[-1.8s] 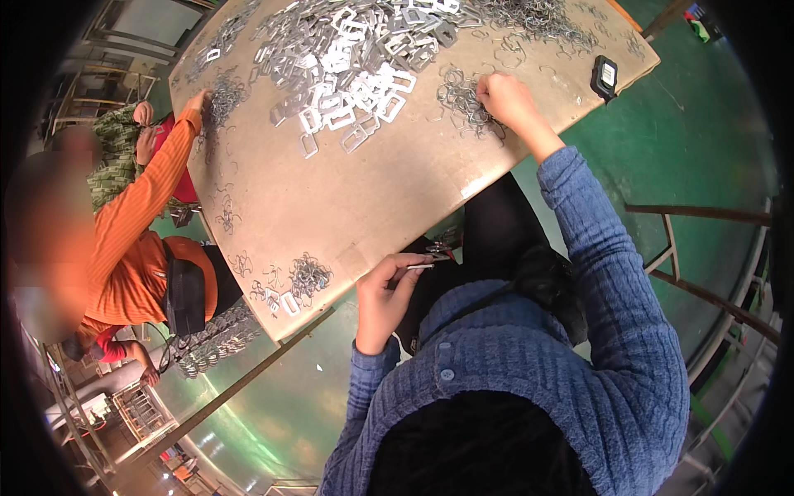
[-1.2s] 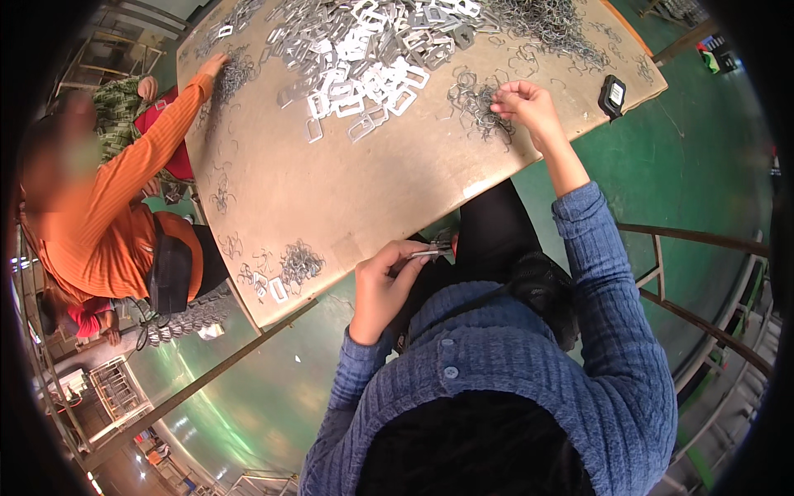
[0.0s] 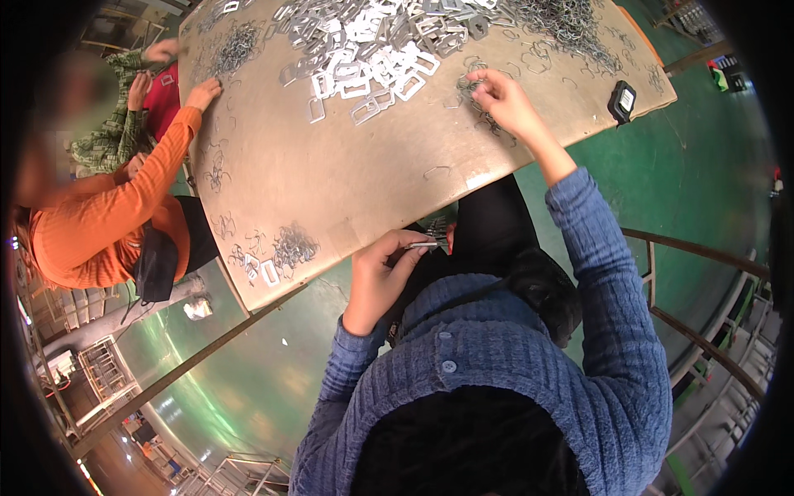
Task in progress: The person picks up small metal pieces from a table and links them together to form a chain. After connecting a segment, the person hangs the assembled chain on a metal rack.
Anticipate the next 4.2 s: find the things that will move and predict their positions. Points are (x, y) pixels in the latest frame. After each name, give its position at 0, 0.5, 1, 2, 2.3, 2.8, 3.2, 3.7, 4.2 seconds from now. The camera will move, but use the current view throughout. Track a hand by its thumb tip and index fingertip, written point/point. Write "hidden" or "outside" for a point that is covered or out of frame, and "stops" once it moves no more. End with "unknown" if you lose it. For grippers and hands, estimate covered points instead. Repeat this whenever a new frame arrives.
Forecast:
chain of metal plates and hooks: (431, 239) (426, 235) (425, 233) (430, 228) (432, 234) (432, 231) (433, 235) (435, 230) (439, 221)
flat slotted metal plate: hidden hidden hidden (401, 173) (419, 203) (435, 237) (432, 236) (434, 230) (438, 221)
small wire hook: (471, 86) (459, 180) (432, 212) (442, 227) (438, 230) hidden hidden hidden hidden
small wire hook: hidden hidden hidden hidden hidden hidden (509, 129) (514, 123) (500, 143)
left hand: (420, 249)/(421, 240) (423, 240)/(422, 230) (426, 234)/(422, 227) (402, 177)/(403, 173) (422, 216)/(418, 212) (429, 240)/(426, 240) (431, 246)/(421, 246) (428, 238)/(423, 240) (432, 234)/(423, 235)
right hand: (474, 95)/(467, 89) (460, 193)/(460, 192) (436, 225)/(436, 226) (445, 233)/(447, 228) (442, 238)/(445, 233) (449, 240)/(450, 221) (512, 129)/(515, 126) (518, 129)/(521, 125) (501, 149)/(499, 141)

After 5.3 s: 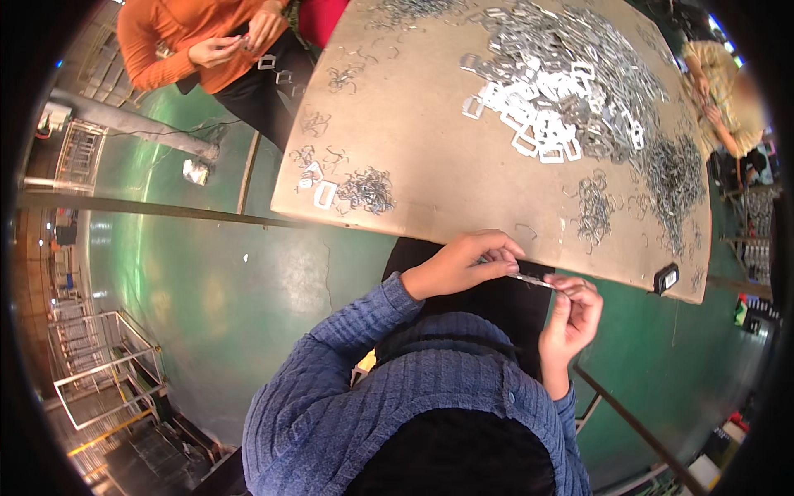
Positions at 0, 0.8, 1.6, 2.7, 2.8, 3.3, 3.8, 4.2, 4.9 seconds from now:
chain of metal plates and hooks: (526, 278) (551, 290) (609, 320) (655, 312) (654, 316) (652, 339) (667, 344) (676, 338) (666, 342)
left hand: (508, 273)/(518, 257) (498, 360)/(509, 359) (534, 355)/(533, 347) (615, 378)/(620, 373) (616, 390)/(621, 384) (612, 378)/(614, 380) (603, 318)/(609, 313) (604, 343)/(604, 341) (621, 373)/(625, 367)
right hand: (560, 290)/(569, 293) (605, 311)/(608, 314) (630, 332)/(636, 335) (678, 343)/(680, 346) (677, 346)/(680, 349) (679, 361)/(680, 365) (686, 363)/(687, 366) (696, 362)/(697, 365) (696, 342)/(699, 344)

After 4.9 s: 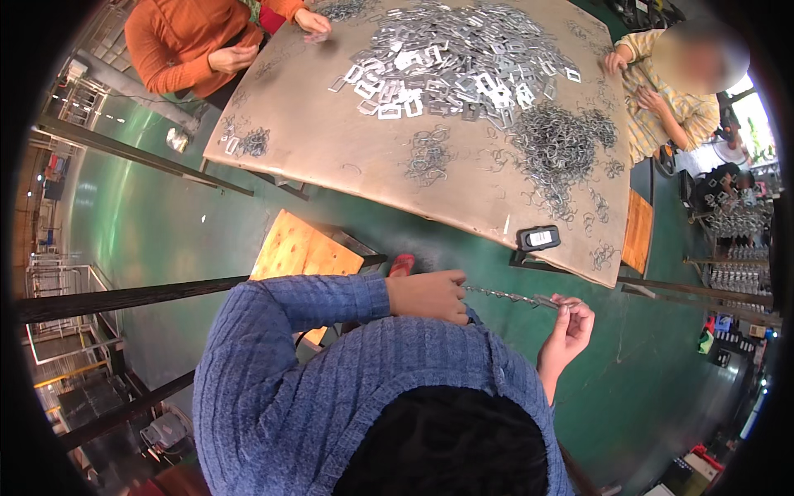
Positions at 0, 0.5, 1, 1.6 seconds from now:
chain of metal plates and hooks: (510, 296) (509, 278) (517, 265) (508, 283)
left hand: (445, 321)/(452, 316) (416, 304)/(426, 300) (478, 338)/(478, 324) (446, 302)/(445, 298)
right hand: (563, 305)/(567, 309) (562, 294)/(567, 298) (570, 288)/(574, 292) (563, 289)/(568, 293)

